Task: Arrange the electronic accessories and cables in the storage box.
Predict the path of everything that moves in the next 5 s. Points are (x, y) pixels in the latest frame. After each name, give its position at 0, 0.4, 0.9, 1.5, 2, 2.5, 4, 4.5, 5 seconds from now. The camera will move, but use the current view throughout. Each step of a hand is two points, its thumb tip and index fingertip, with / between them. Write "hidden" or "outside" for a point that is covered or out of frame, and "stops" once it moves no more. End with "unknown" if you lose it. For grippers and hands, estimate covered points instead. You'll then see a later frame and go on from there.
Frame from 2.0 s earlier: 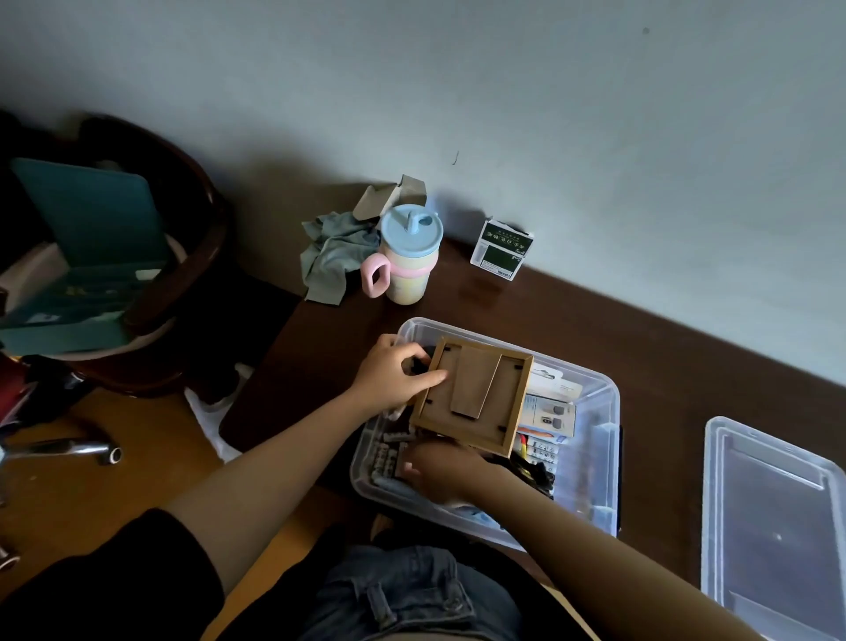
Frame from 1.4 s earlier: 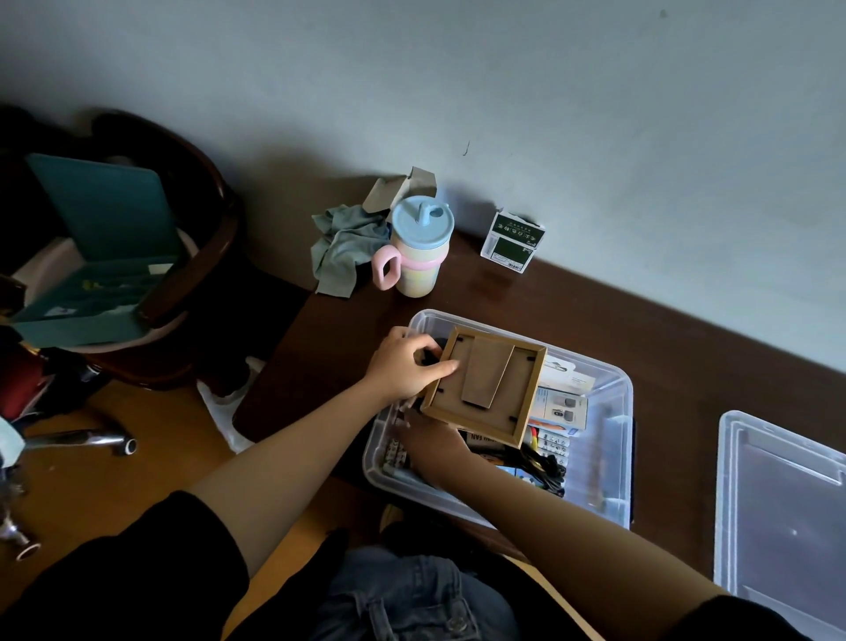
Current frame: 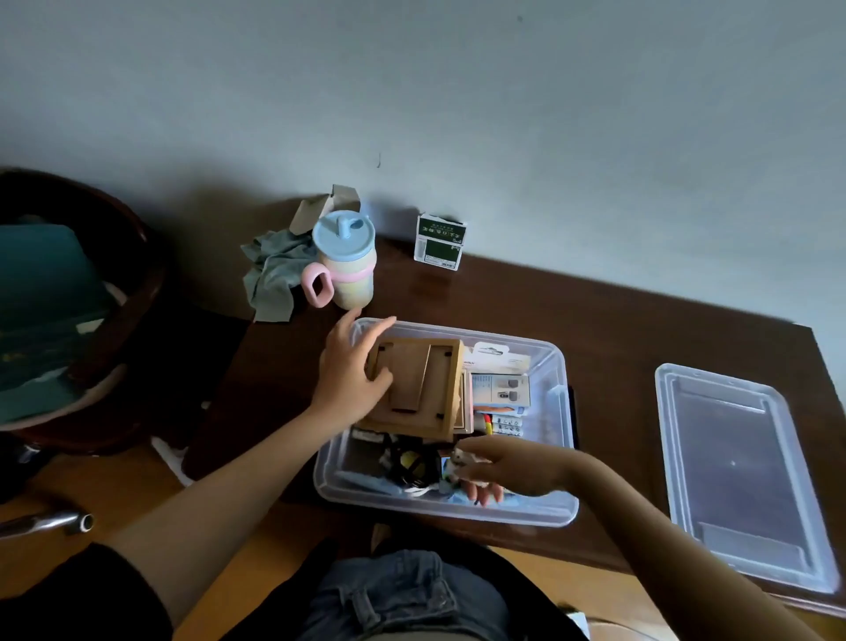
wooden photo frame: (410, 387) (422, 412) stops
pink rose gift box: (464, 400) (464, 400) (464, 400) (464, 400) (458, 374) (454, 374) (456, 381) (458, 383) (465, 385)
bundled black cable: (488, 445) (488, 445) (510, 455) (499, 448) (490, 442) (488, 439) hidden hidden (481, 439)
blue panda tissue pack: hidden (469, 468) hidden hidden (493, 451) (488, 446) hidden hidden (476, 451)
handful of white batteries: (461, 460) (514, 417) (513, 416) (515, 408) hidden hidden hidden hidden hidden
left hand: (383, 370)/(393, 322) (469, 375)/(492, 374) (489, 454)/(492, 436) (485, 450)/(502, 419) (469, 441)/(485, 416) (470, 439)/(482, 415) (475, 441)/(475, 437) (468, 453)/(468, 443) (453, 464)/(447, 460)
right hand: (457, 463)/(458, 470) (515, 421)/(513, 425) (533, 417)/(521, 417) (530, 415)/(522, 408) (533, 437)/(526, 440) (513, 473)/(511, 467) (510, 469)/(498, 459) (515, 482)/(506, 451) (496, 467)/(488, 466)

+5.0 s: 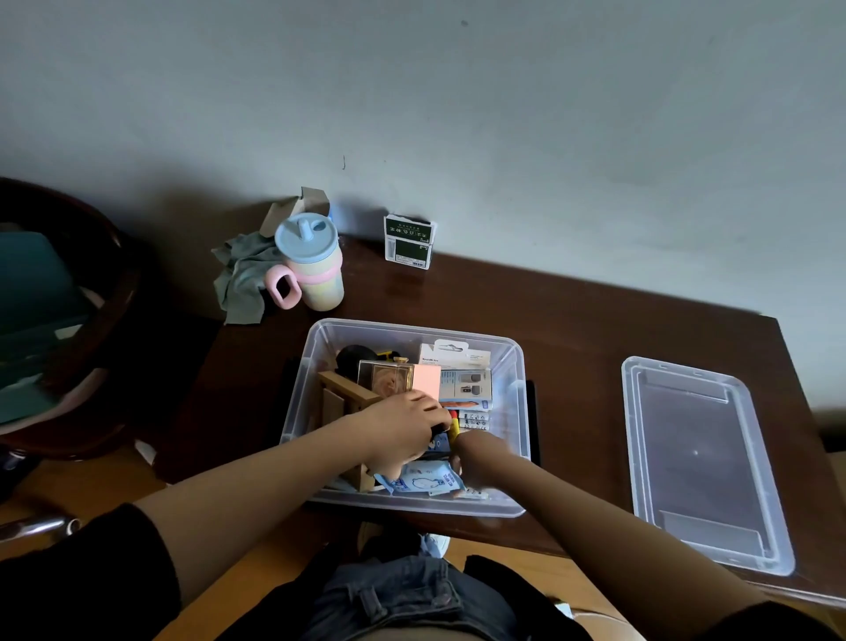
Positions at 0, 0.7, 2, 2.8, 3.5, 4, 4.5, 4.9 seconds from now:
pink rose gift box: (398, 381) (398, 381) (385, 402) stops
white and blue Q88 retail box: (460, 374) (460, 374) (439, 356) (449, 361) (450, 365) (442, 361) (432, 358) (431, 363)
blue panda tissue pack: (438, 445) (439, 443) (415, 460) stops
left hand: (411, 459)/(407, 455) (412, 459)/(409, 453) (477, 382)/(485, 380) (450, 384)/(462, 357) (442, 375)/(451, 345) (417, 377)/(429, 349) (413, 372)/(416, 351) (413, 344)/(410, 337)
right hand: (459, 461)/(454, 460) (473, 484)/(441, 465) (495, 423)/(482, 414) (485, 426)/(475, 421) (457, 436)/(458, 421) (474, 422)/(463, 408) (475, 386)/(465, 379) (464, 402)/(457, 397)

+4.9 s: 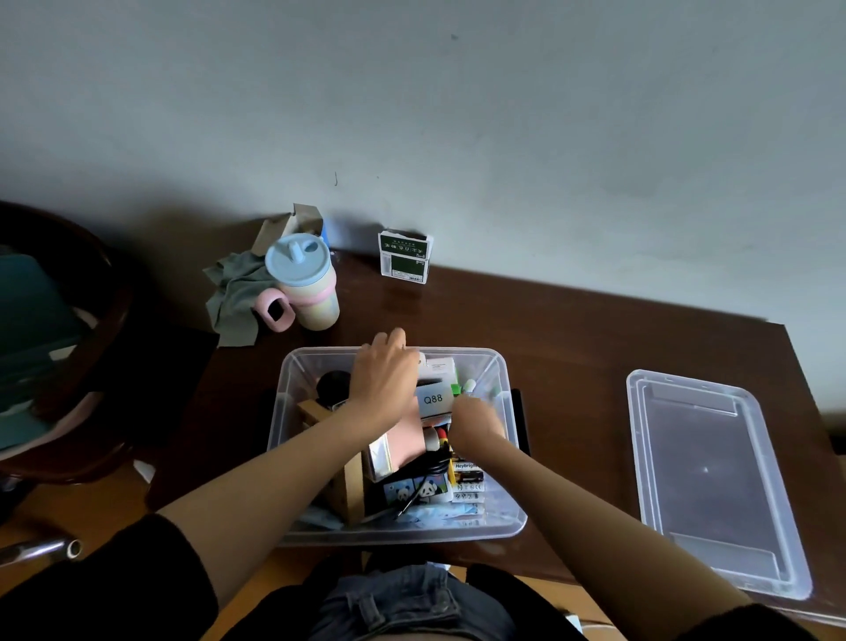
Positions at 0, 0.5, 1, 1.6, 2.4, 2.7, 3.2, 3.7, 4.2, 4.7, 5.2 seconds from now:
wooden photo frame: (341, 469) (341, 469) (341, 469) (219, 499) (142, 431) (128, 425) (134, 419) (240, 422) (266, 422) (269, 417) (273, 420)
left hand: (410, 368)/(407, 359) (416, 376)/(417, 374) (307, 367)/(323, 362) (280, 376)/(297, 361) (223, 356)/(252, 381) (222, 359)/(256, 386) (224, 359)/(258, 389) (306, 346)/(308, 382) (306, 349)/(318, 372) stops
right hand: (464, 424)/(457, 418) (450, 439)/(451, 440) (361, 416)/(371, 426) (336, 399)/(362, 408) (335, 450)/(344, 456) (315, 459)/(316, 453) (305, 467)/(312, 461) (456, 444)/(467, 463) (459, 442)/(450, 439) unknown

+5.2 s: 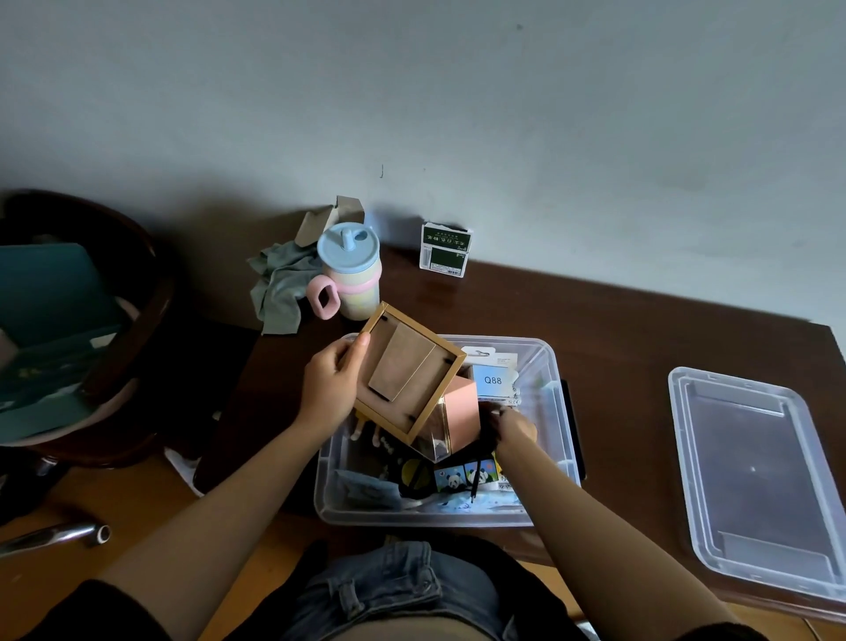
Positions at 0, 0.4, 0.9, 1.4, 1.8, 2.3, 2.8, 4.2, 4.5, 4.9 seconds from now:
wooden photo frame: (404, 373) (395, 356) (374, 356) (373, 360) stops
small white battery: hidden hidden hidden hidden hidden hidden hidden (396, 426) (508, 431) (500, 423)
left hand: (363, 334)/(374, 353) (346, 331)/(349, 363) (328, 348)/(332, 350) (329, 362)/(330, 359) (330, 360)/(330, 358) (330, 360)/(331, 361) (331, 362)/(331, 363) stops
right hand: (499, 414)/(496, 410) (454, 421)/(444, 427) (381, 461)/(382, 448) (371, 461)/(372, 450) (378, 468)/(377, 454) (372, 459)/(375, 449) (374, 468)/(372, 456) (388, 439)/(393, 454) (517, 423)/(513, 437) (507, 434)/(493, 426)

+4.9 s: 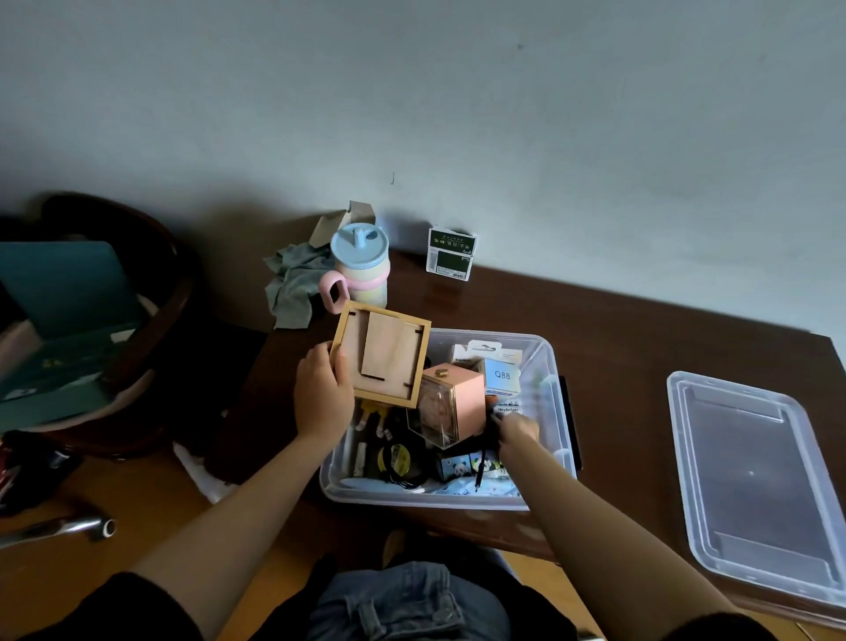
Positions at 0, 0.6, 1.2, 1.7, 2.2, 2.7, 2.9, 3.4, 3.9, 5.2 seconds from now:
small white battery: (360, 459) (360, 459) (406, 433) (450, 408) (501, 421) hidden hidden hidden hidden hidden
right hand: (506, 428)/(492, 420) (383, 433)/(373, 434) (351, 457)/(361, 445) (438, 414)/(438, 419) (496, 427)/(488, 429) (516, 424)/(503, 421) (458, 407)/(443, 408) (387, 440)/(389, 428) (367, 414)/(363, 419) (368, 465)/(369, 453)

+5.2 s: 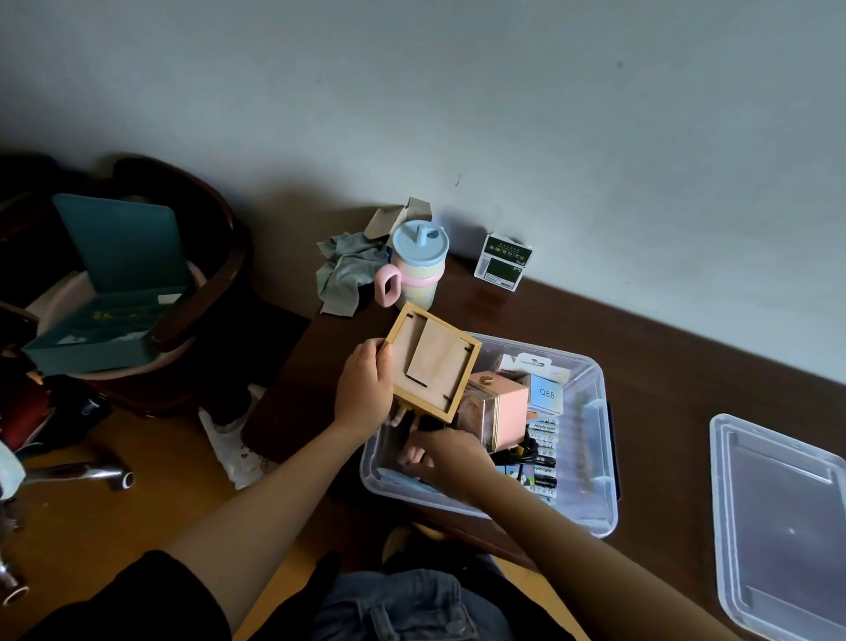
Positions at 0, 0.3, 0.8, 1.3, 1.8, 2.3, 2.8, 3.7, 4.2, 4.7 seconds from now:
wooden photo frame: (430, 361) (427, 362) (426, 362) (427, 362) (428, 362) (430, 361) (429, 361) (445, 352) stops
small white battery: (420, 456) (494, 422) (543, 446) hidden hidden hidden hidden hidden hidden hidden
left hand: (383, 346)/(387, 343) (385, 345)/(386, 346) (386, 346)/(388, 348) (385, 346)/(387, 347) (386, 345)/(387, 349) (385, 344)/(386, 343) (384, 343)/(387, 342) (395, 335)/(402, 335) (395, 336)/(400, 339) (397, 336)/(399, 342)
right hand: (405, 461)/(406, 450) (485, 429)/(488, 435) (543, 454)/(532, 443) (546, 459)/(549, 453) (505, 431)/(486, 426) (409, 456)/(415, 452) (415, 450)/(412, 439) (435, 455)/(434, 446) (446, 456)/(434, 447) (553, 446)/(553, 446)

